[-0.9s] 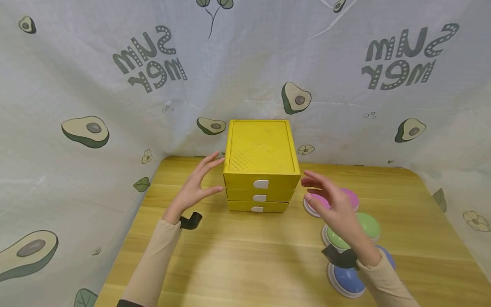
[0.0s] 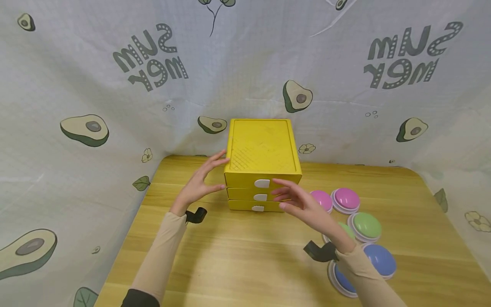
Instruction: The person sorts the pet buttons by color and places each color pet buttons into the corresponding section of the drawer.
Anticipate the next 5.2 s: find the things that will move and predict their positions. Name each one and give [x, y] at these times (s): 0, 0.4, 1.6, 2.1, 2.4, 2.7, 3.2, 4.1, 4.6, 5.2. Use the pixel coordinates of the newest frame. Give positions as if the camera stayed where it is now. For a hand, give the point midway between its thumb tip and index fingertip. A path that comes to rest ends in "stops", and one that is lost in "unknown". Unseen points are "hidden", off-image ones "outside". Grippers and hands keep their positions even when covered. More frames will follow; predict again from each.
yellow plastic drawer with white handle: [262, 181] [262, 181] [263, 181] [262, 184] [263, 187] [263, 191] [263, 195] [264, 201] stops
right hand: [286, 195] [283, 194] [276, 192] [276, 197] [277, 202] [277, 208] [278, 219] [280, 231] stops

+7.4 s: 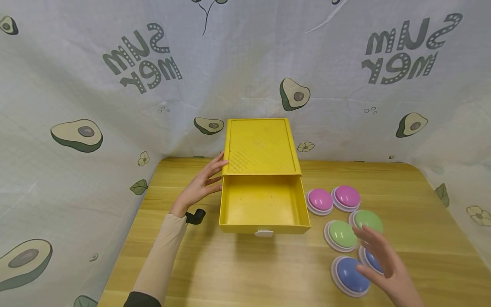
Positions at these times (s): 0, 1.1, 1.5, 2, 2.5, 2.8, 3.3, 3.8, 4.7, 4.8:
blue pet button: [351, 275] [351, 275] [351, 275] [349, 275] [356, 258] [360, 239] [347, 212] [316, 199] [258, 195] [254, 195]
right hand: [371, 249] [369, 275] [363, 274] [362, 274] [373, 259] [379, 240] [366, 212] [333, 198] [269, 193] [264, 193]

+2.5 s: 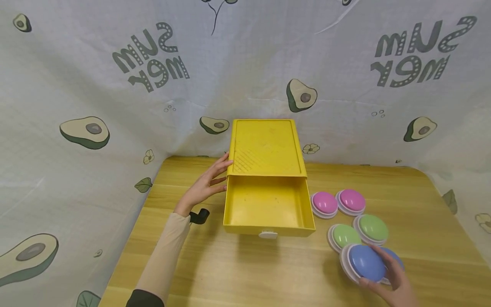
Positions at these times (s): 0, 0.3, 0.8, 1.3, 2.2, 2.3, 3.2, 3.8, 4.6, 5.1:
blue pet button: [364, 263] [369, 244] [357, 217] [325, 202] [266, 196] [261, 196] [246, 201] [248, 211] stops
right hand: [379, 264] [385, 245] [373, 216] [340, 202] [275, 194] [270, 194] [252, 200] [254, 200] [284, 193] [322, 194]

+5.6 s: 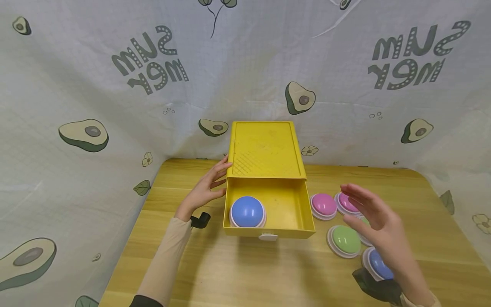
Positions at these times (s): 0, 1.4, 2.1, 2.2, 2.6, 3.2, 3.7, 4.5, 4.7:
blue pet button: [377, 264] [377, 264] [377, 264] [377, 264] [377, 264] [386, 263] [386, 262] [391, 252] [392, 248]
right hand: [357, 204] [405, 242] [401, 255] [400, 256] [399, 257] [396, 260] [396, 261] [404, 252] [405, 248]

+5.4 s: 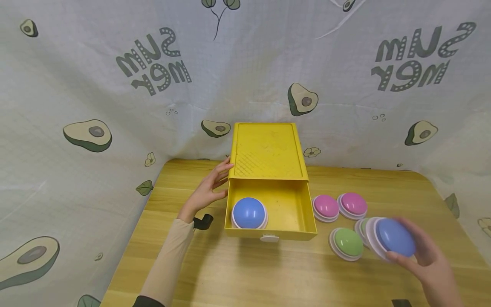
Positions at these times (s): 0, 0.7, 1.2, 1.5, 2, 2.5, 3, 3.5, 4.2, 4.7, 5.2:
blue pet button: [392, 238] [361, 214] [335, 203] [315, 200] [298, 200] [294, 204] [295, 208] [291, 212] stops
right hand: [407, 237] [375, 213] [348, 203] [329, 199] [310, 198] [300, 202] [299, 203] [298, 205] [307, 208] [303, 241] [288, 263]

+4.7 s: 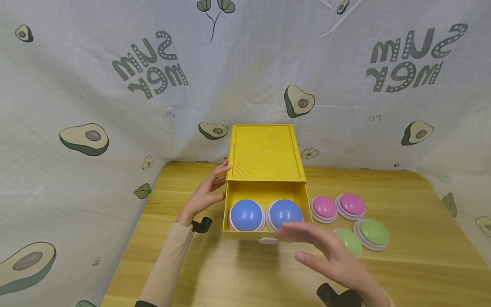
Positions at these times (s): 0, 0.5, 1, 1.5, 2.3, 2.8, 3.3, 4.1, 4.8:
yellow plastic drawer with white handle: [267, 210] [267, 210] [267, 210] [267, 210] [268, 208] [267, 205] [266, 199] [267, 191] [265, 188]
right hand: [299, 243] [285, 264] [281, 257] [279, 256] [281, 247] [278, 234] [276, 217] [274, 203] [274, 197]

